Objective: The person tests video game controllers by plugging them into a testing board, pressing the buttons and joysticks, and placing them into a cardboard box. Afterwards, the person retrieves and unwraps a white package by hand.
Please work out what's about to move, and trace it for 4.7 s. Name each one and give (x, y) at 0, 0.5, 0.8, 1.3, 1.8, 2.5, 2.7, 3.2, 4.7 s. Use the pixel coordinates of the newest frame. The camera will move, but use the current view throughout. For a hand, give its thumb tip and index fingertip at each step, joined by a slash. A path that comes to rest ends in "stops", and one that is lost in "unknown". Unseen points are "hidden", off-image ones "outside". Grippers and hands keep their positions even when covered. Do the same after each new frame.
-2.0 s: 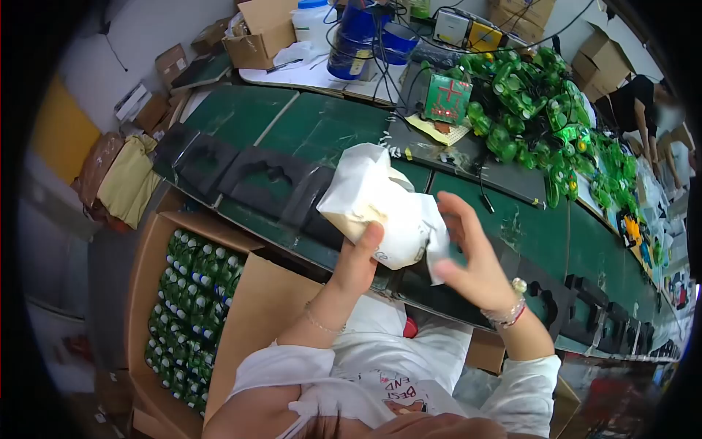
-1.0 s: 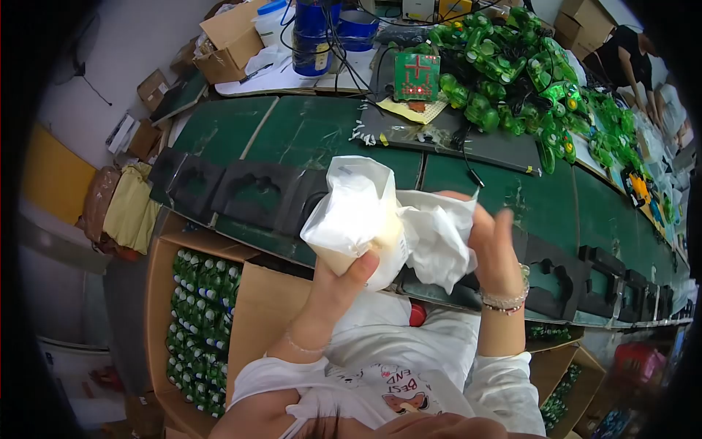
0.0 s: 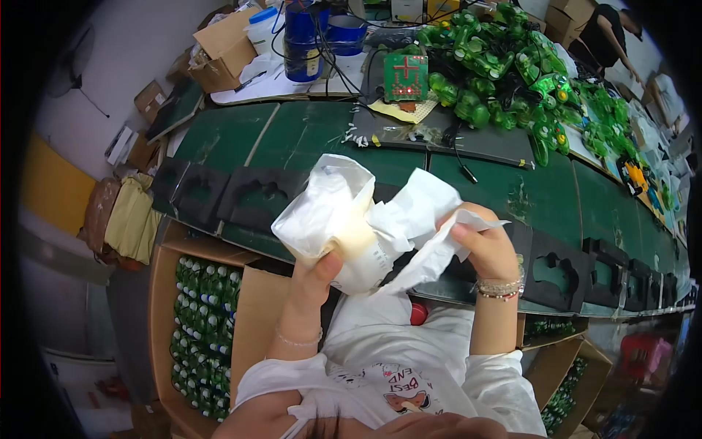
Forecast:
white tissue pack: (336, 226) (326, 223) (353, 222) (271, 130) outside outside stops
white tissue sheets: (439, 252) (578, 173) (453, 211) (527, 223) (537, 252) (493, 211) (496, 240) (483, 258) (449, 238)
left hand: (333, 258)/(331, 208) (316, 228)/(323, 205) (356, 241)/(356, 204) (292, 132)/(259, 115) outside (482, 234)/(512, 127) (477, 238)/(492, 172) (460, 256)/(471, 236) (432, 233)/(433, 220)
right hand: (460, 227)/(451, 219) (589, 198)/(592, 193) (460, 213)/(451, 188) (571, 219)/(559, 201) (556, 245)/(556, 234) (503, 214)/(495, 189) (520, 217)/(515, 194) (525, 266)/(520, 187) (484, 248)/(469, 227)

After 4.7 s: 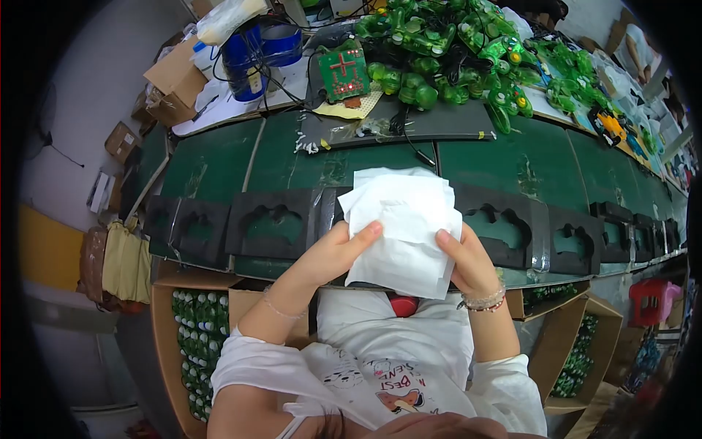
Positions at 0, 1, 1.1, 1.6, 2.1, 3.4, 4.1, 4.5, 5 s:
white tissue sheets: (401, 230) (424, 284) (432, 335) (455, 324) (435, 325) (409, 300) (405, 291) (393, 289) (385, 287)
left hand: (381, 229)/(386, 215) (401, 328)/(400, 323) (400, 380)/(392, 359) (360, 398)/(414, 346) (362, 390)/(406, 335) (354, 385)/(378, 332) (350, 372)/(376, 320) (342, 347)/(367, 292) (360, 370)/(354, 337)
right hand: (438, 235)/(423, 216) (480, 304)/(495, 277) (512, 340)/(522, 326) (497, 357)/(467, 353) (471, 343)/(440, 323) (453, 325)/(417, 279) (416, 325)/(407, 267) (405, 329)/(403, 266) (387, 330)/(399, 261)

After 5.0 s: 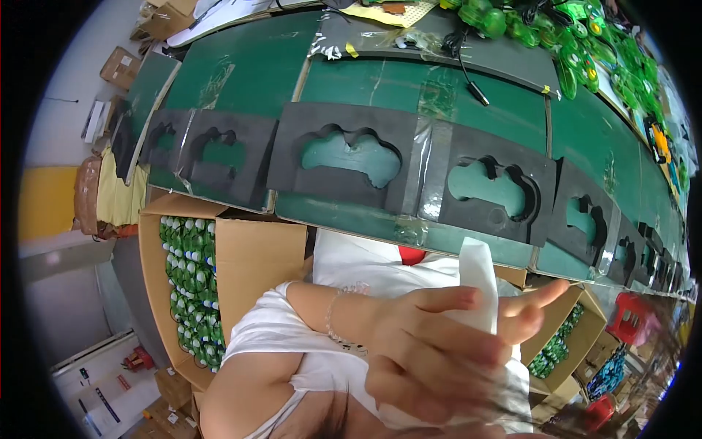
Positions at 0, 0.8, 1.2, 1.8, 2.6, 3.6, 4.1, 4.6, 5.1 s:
white tissue sheets: (478, 302) (450, 299) (424, 318) (365, 400) (406, 392) (301, 372) (319, 384) (293, 245) (326, 234)
left hand: (425, 420)/(449, 411) (437, 314)/(459, 323) (394, 373)/(410, 367) (207, 359)/(210, 372) (209, 259)/(225, 279) (201, 242)/(235, 246) (192, 237)/(229, 239) (245, 263)/(288, 195) (308, 264)/(315, 208)
right hand: (456, 350)/(495, 257) (467, 279)/(459, 239) (460, 359)/(477, 315) (494, 399)/(383, 390) (458, 384)/(372, 369) (414, 396)/(355, 369) (374, 396)/(334, 366) (297, 269)/(306, 243) (317, 267)/(339, 223)

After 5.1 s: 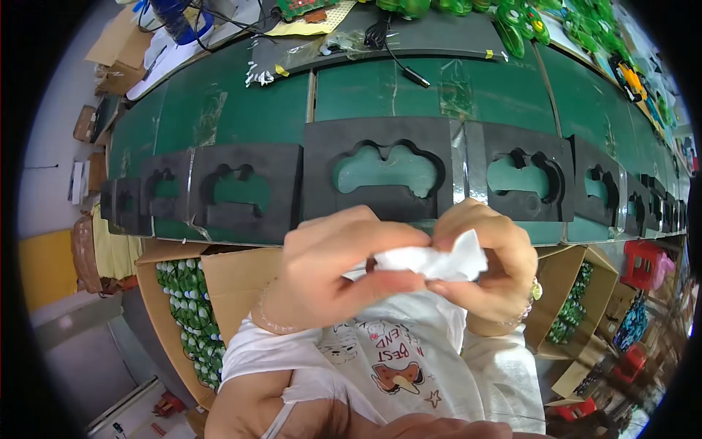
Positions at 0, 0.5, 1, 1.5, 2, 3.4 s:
white tissue sheets: (433, 261) (431, 408) (421, 408) (426, 414) (364, 426) (292, 317)
left hand: (427, 297)/(411, 237) (395, 415)/(440, 387) (306, 405)/(324, 387) (196, 293)/(198, 260) (195, 269)/(197, 245) (294, 334)/(283, 311)
right hand: (423, 296)/(448, 249) (503, 401)/(505, 380) (482, 395)/(417, 393) (434, 407)/(399, 406) outside/(350, 438) (296, 296)/(290, 293)

